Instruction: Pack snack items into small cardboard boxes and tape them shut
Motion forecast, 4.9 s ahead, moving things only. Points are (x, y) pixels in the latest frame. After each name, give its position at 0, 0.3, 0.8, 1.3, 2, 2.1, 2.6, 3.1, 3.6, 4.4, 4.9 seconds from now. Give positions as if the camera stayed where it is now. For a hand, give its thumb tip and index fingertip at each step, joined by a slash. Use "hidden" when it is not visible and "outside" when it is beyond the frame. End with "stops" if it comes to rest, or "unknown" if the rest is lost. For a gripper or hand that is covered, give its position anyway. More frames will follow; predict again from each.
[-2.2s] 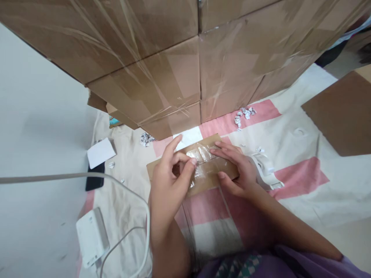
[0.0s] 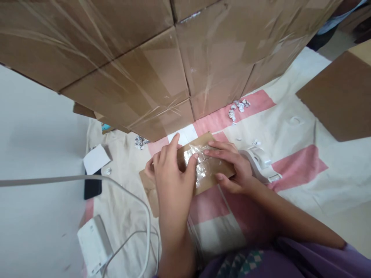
taped small cardboard box: (185, 168) (185, 168) (182, 169) (184, 170) (183, 169) (181, 169) (170, 173) stops
small white label sticker: hidden hidden hidden (243, 103) (236, 111) (236, 110) (245, 108) (236, 110) (232, 110) stops
left hand: (192, 155)/(182, 136) (186, 151)/(186, 143) (197, 156)/(191, 139) (198, 155)/(192, 139) (195, 151)/(190, 140) (192, 150)/(187, 141) (248, 109)/(245, 108) (236, 110)/(235, 112) (232, 113)/(234, 114) (228, 114)/(234, 118) (230, 115)/(235, 120)
right hand: (214, 175)/(211, 153) (214, 176)/(210, 156) (220, 171)/(214, 155) (240, 106)/(239, 103) (236, 103)/(239, 115) (238, 103)/(240, 115) (249, 97)/(237, 116) (239, 106)/(240, 120) (235, 109)/(233, 110) stops

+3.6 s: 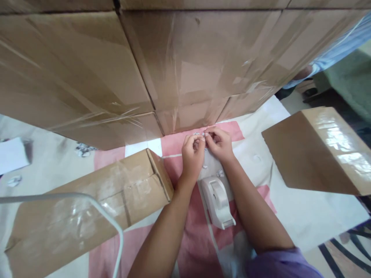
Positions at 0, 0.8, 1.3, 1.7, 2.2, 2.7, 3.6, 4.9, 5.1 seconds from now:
left hand: (202, 139)/(203, 139) (198, 138)/(203, 144) (200, 139)/(204, 146) (199, 140)/(204, 146) (198, 141)/(203, 146) (196, 140)/(200, 147) (203, 140)/(204, 148) (196, 142)/(201, 149) (197, 143)/(201, 150)
right hand: (206, 135)/(204, 135) (205, 134)/(205, 138) (206, 133)/(206, 136) (206, 134)/(206, 137) (206, 134)/(206, 138) (205, 135)/(206, 141) (203, 135)/(209, 144) stops

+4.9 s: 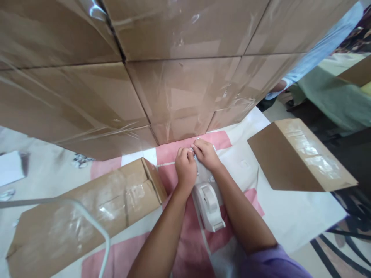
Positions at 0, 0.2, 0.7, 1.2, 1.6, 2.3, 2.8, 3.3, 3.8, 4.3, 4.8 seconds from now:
small white label sticker: (191, 150) (191, 150) (192, 151) (192, 153) (186, 159) (188, 158) (188, 158) (189, 158) (189, 158) (193, 158) (194, 157)
left hand: (188, 151)/(192, 157) (189, 152)/(193, 158) (189, 152)/(193, 158) (188, 156)/(192, 164) (183, 159)/(189, 165) (186, 159)/(190, 164) (186, 159)/(191, 163) (188, 159)/(190, 160) (188, 158)/(188, 156) (189, 163)/(195, 160) (193, 159)/(193, 158)
right hand: (191, 145)/(196, 153) (191, 145)/(197, 153) (192, 145)/(197, 154) (195, 143)/(199, 151) (201, 137)/(206, 146) (219, 128)/(215, 139) (228, 123)/(220, 136) (227, 123)/(220, 134) (219, 126)/(220, 134) (226, 127)/(227, 131) (202, 135)/(204, 142)

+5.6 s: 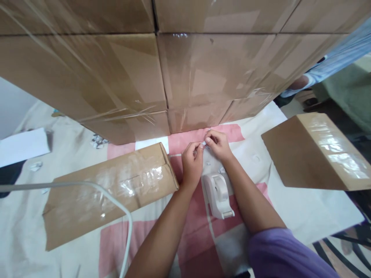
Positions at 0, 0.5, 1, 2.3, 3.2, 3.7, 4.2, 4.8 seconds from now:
taped small cardboard box: (111, 191) (111, 191) (111, 191) (116, 186) (111, 187) (321, 180) outside (333, 179)
small white label sticker: (203, 144) (203, 144) (200, 142) (177, 182) hidden hidden hidden hidden
left hand: (200, 145)/(204, 145) (201, 144)/(203, 147) (198, 143)/(201, 146) (148, 154)/(145, 166) (151, 157)/(143, 173) unknown
right hand: (207, 136)/(207, 143) (212, 134)/(208, 142) (203, 142)/(202, 144) (182, 181)/(182, 184) (157, 215)/(153, 158) outside outside (363, 206)/outside

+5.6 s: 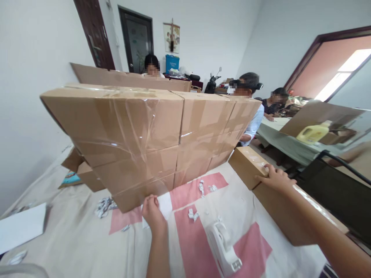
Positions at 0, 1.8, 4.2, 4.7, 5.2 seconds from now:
taped small cardboard box: (293, 207) (272, 182) (242, 174) stops
open small cardboard box: (84, 170) (84, 170) (84, 170) (72, 158) outside
blue and yellow snack bag: (71, 181) (71, 181) (76, 168) (73, 167) outside
left hand: (153, 195)/(155, 198) (159, 194)/(161, 199) (46, 186)/(51, 182) (55, 180)/(70, 176) outside
right hand: (256, 173)/(265, 167) (257, 171)/(265, 159) (51, 175)/(68, 166) (66, 174)/(75, 177) outside/(2, 184)

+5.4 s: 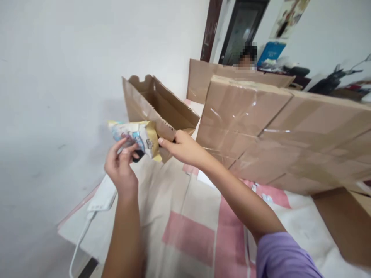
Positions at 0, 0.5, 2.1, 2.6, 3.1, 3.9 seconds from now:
open small cardboard box: (161, 112) (206, 217) (220, 198) (220, 198) (220, 198) (235, 222)
blue and yellow snack bag: (136, 139) (192, 263) (186, 268) (224, 249) (263, 193) (223, 216)
left hand: (128, 149)/(127, 139) outside (145, 162)/(137, 154) (146, 161)/(138, 154) (146, 161)/(138, 154) (155, 160)/(156, 159)
right hand: (157, 140)/(160, 147) (233, 252)/(224, 248) outside/(191, 257) outside/(219, 224) (234, 205)/(232, 184) (250, 241)/(241, 228)

